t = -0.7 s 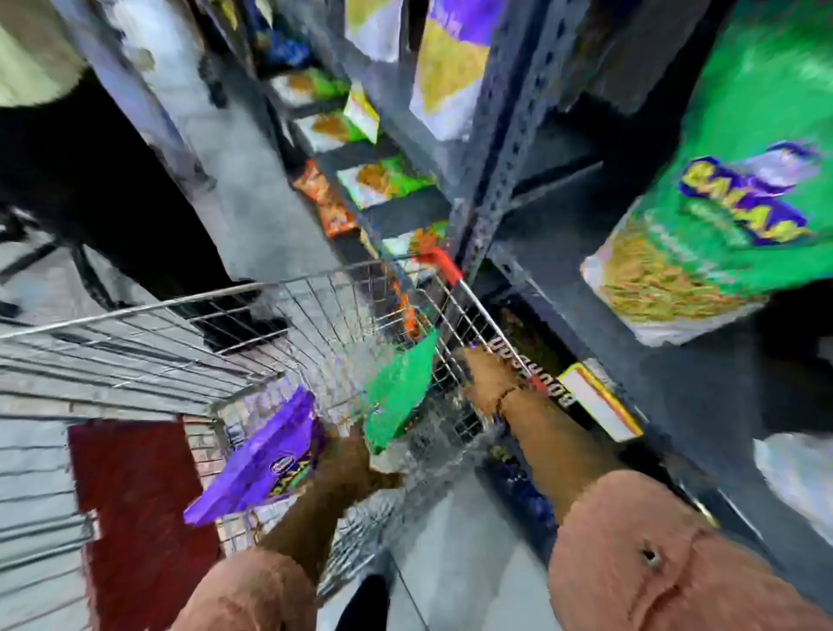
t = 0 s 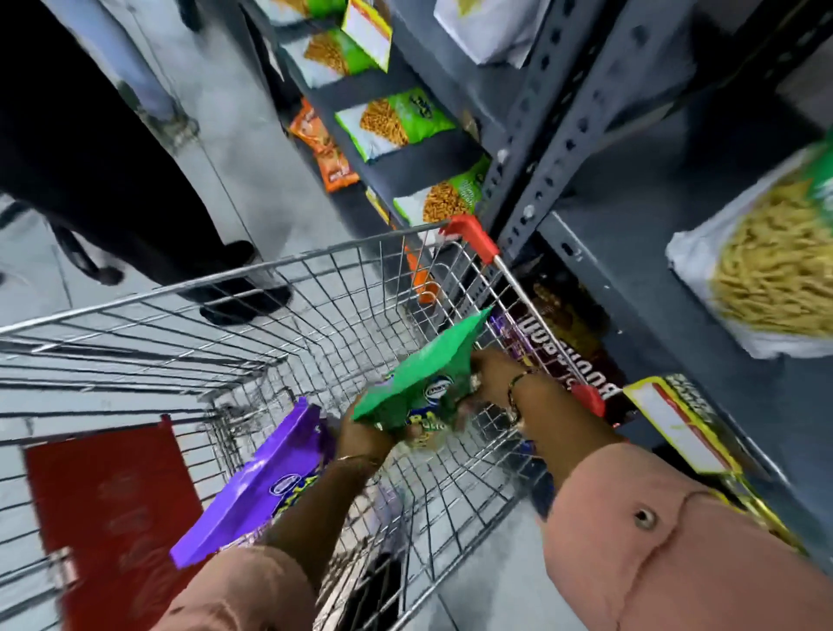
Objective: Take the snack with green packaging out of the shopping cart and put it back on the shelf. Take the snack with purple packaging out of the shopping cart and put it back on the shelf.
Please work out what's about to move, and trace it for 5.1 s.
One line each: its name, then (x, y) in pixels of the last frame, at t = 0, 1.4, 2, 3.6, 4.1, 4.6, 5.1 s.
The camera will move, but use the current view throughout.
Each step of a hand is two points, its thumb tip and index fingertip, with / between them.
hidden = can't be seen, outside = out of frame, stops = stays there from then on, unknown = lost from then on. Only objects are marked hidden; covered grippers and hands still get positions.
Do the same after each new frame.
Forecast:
purple Balaji Aloo Sev pouch: (258, 484) hidden hidden (287, 467) (314, 440) hidden hidden

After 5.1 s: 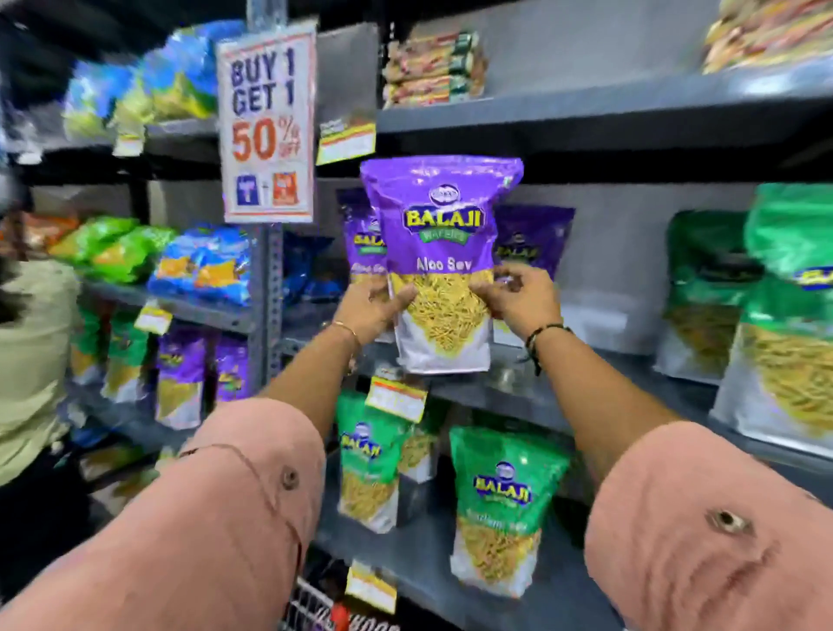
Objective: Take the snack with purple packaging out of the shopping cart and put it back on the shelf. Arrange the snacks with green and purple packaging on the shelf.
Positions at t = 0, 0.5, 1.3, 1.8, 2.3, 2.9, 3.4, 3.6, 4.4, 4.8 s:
green Balaji Ratlami Sev pouch: (787, 319) (787, 319) (787, 319) (787, 319) outside (763, 301) (765, 300) (763, 300) (751, 299) (752, 301)
purple Balaji Aloo Sev pouch: (441, 263) (523, 287) (515, 282) (509, 279) stops
left hand: (410, 291)/(406, 300) (482, 311)/(486, 319) (488, 341)/(476, 317) (560, 289)/(516, 260) outside/(753, 320) outside/(704, 324) outside/(701, 328) outside/(702, 329) (826, 410)/(693, 340) outside/(688, 333)
right hand: (464, 282)/(484, 286) (514, 345)/(541, 328) (499, 350)/(526, 329) (604, 331)/(622, 301) outside outside outside outside outside outside

